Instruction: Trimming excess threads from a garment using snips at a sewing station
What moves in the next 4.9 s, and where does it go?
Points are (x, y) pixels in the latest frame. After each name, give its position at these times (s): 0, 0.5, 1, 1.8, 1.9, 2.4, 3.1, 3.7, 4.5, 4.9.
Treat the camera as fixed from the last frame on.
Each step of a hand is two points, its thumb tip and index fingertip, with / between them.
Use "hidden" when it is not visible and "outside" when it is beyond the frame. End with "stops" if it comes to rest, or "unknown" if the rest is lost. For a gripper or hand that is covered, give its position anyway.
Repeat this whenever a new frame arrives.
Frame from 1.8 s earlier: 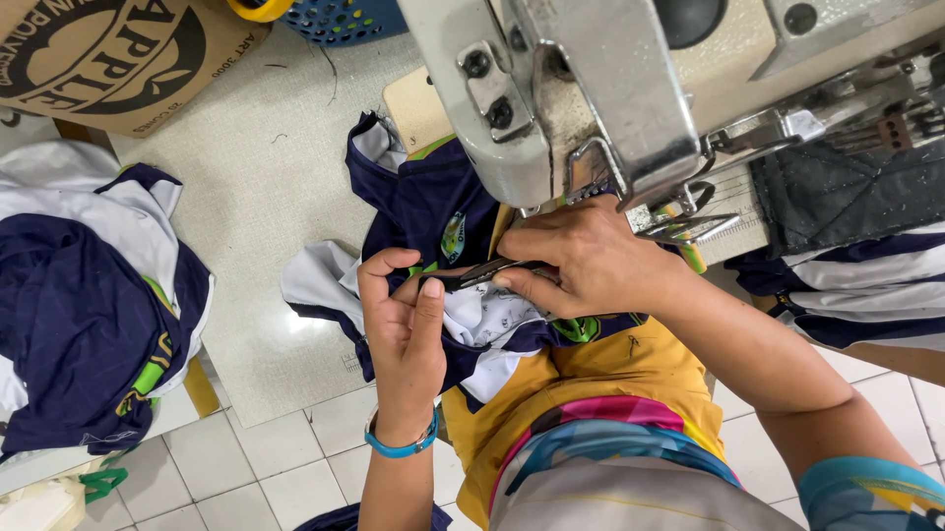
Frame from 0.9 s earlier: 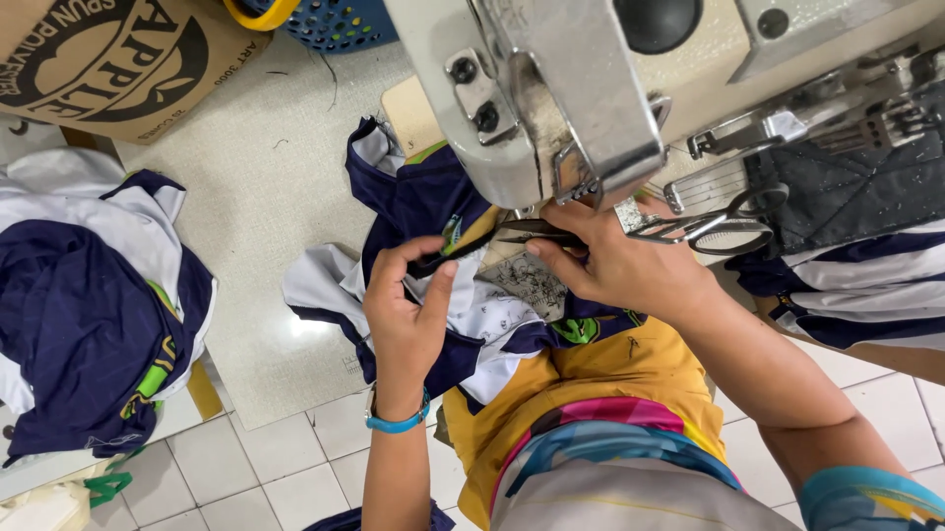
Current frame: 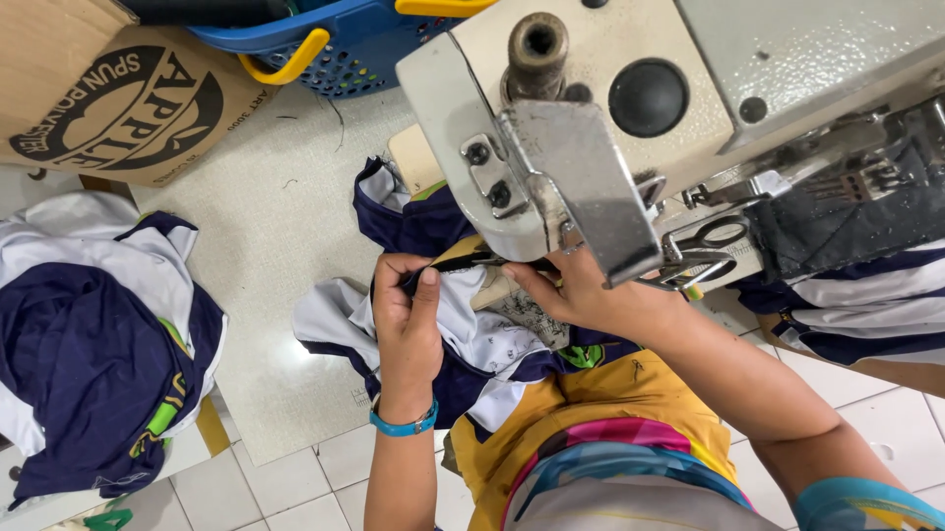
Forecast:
dark metal scissors: (569, 263) (542, 267) (544, 268) (538, 270) (537, 271) (547, 267) (532, 275) (555, 270) (536, 273) (536, 273)
left hand: (422, 269)/(423, 273) (432, 268)/(439, 266) (434, 265)/(446, 262) (438, 268)/(448, 266) (440, 270)/(451, 265) (442, 278)/(448, 272) (443, 273)/(453, 259) (421, 271)/(439, 271) (433, 273)/(452, 270) (431, 274)/(451, 273)
right hand: (533, 258)/(542, 256) (505, 271)/(543, 281) (495, 266)/(556, 282) (503, 274)/(555, 287) (499, 272)/(549, 285) (519, 275)/(539, 268) (501, 283)/(509, 278) (521, 272)/(550, 282) (500, 277)/(523, 276) (517, 274)/(539, 279)

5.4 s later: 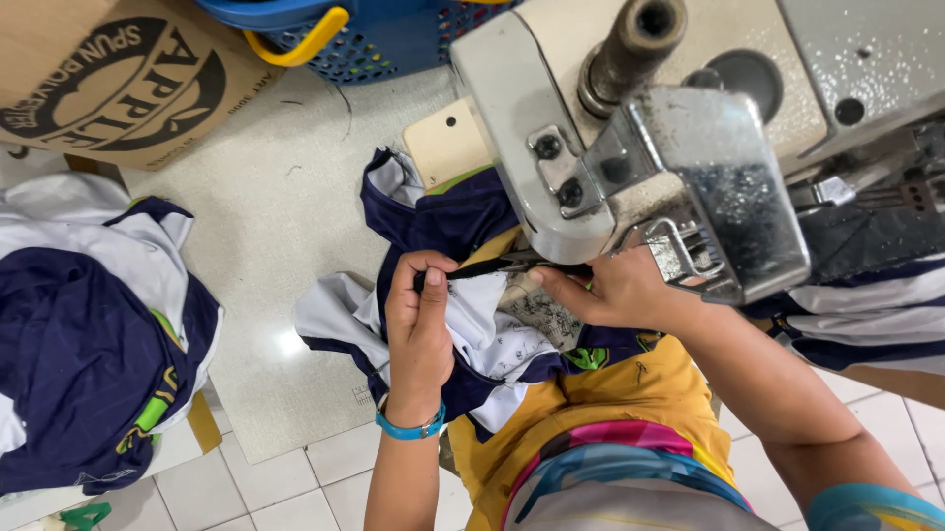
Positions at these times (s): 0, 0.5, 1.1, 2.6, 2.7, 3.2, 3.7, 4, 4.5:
dark metal scissors: (573, 270) (562, 268) (554, 278) (631, 364) (633, 372) (888, 229) (860, 199) stops
navy and white sports jersey: (447, 282) (451, 282) (451, 280) (497, 305) (496, 307) (474, 328) (473, 337) (471, 343) (456, 361)
left hand: (431, 268)/(450, 273) (445, 270)/(462, 270) (451, 279)/(456, 257) (635, 423)/(610, 418) (592, 387)/(594, 406) (470, 398)/(482, 367) (468, 403)/(490, 373) (489, 411)/(505, 373) (506, 414)/(500, 385)
right hand: (543, 273)/(586, 287) (537, 275)/(577, 290) (532, 287)/(536, 270) (584, 376)/(578, 367) (582, 377)/(574, 369) (764, 225)/(793, 223) (741, 269)/(743, 261) (547, 410)/(539, 398) (529, 404)/(526, 391)

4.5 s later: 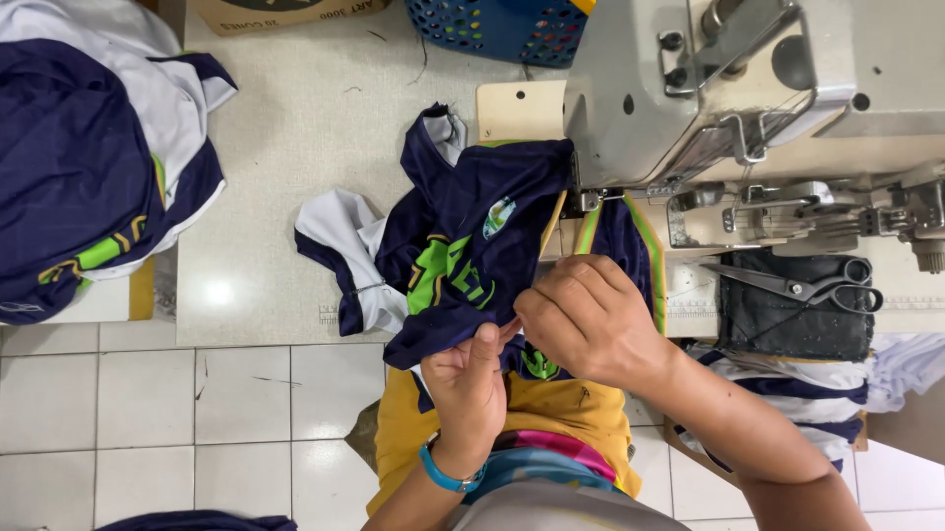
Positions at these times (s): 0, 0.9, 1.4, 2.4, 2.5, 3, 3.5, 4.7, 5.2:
navy and white sports jersey: (470, 263) (470, 257) (470, 260) (464, 242) stops
left hand: (490, 329)/(490, 309) (492, 327)/(500, 301) (491, 304)/(494, 298) (443, 297)/(453, 283) (451, 298)/(463, 297) (468, 306)/(473, 285) (459, 307)/(458, 284) (462, 309)/(474, 295) (448, 307)/(452, 283)
right hand: (529, 305)/(525, 302) (550, 287)/(546, 300) (513, 311)/(509, 315) (502, 273)/(499, 263) (493, 281)/(489, 269) (503, 274)/(505, 276) (496, 286)/(498, 275) (509, 270)/(508, 278) (488, 285)/(482, 266)

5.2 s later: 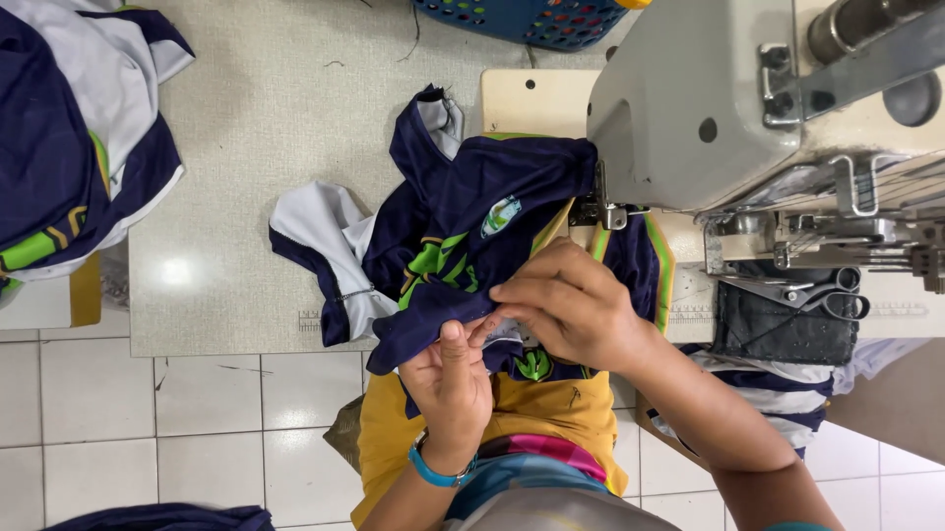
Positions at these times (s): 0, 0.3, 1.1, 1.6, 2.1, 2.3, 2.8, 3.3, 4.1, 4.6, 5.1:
left hand: (453, 329)/(456, 300) (457, 329)/(463, 316) (450, 328)/(468, 302) (447, 324)/(464, 299) (452, 326)/(469, 313) (445, 322)/(461, 305) (450, 319)/(470, 313) (437, 305)/(467, 305) (459, 305)/(475, 305) (436, 309)/(447, 327) (455, 308)/(459, 343)
right hand: (503, 311)/(497, 290) (505, 307)/(502, 294) (510, 304)/(508, 290) (580, 263)/(569, 270) (510, 294)/(514, 294) (554, 285)/(549, 284) (503, 304)/(509, 293) (559, 280)/(548, 283) (538, 292)/(525, 300) (566, 276)/(543, 274) (510, 281)/(498, 270)

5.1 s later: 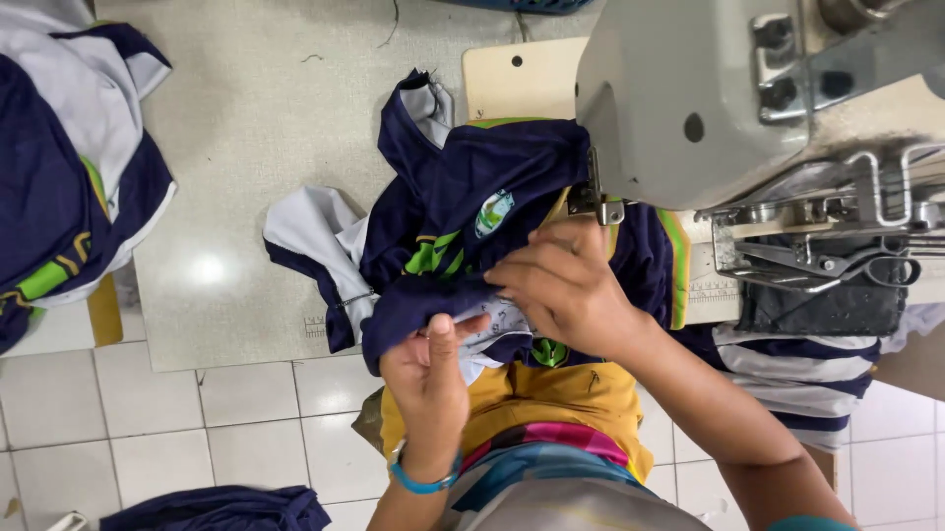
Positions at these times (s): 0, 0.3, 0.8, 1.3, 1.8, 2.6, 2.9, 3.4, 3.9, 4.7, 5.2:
navy and white sports jersey: (465, 257) (478, 259) (485, 262) (491, 264) (480, 262) (480, 262) (487, 261) (482, 261) (480, 262) (490, 255) (504, 251)
left hand: (443, 321)/(454, 353) (501, 318)/(464, 269) (484, 314)/(494, 304) (487, 322)/(497, 319) (481, 313)/(495, 303) (481, 309)/(489, 297) (477, 308)/(487, 298) (483, 311)/(487, 301) (478, 311)/(481, 298) (469, 287)/(464, 290) (473, 280)/(468, 286)
right hand: (504, 285)/(491, 274) (534, 278)/(523, 280) (531, 276)/(536, 267) (536, 315)/(529, 307) (573, 282)/(562, 280) (643, 262)/(602, 308) (522, 298)/(518, 288) (631, 261)/(607, 273) (621, 278)/(592, 278) (617, 252)/(595, 274) (531, 276)/(535, 255)

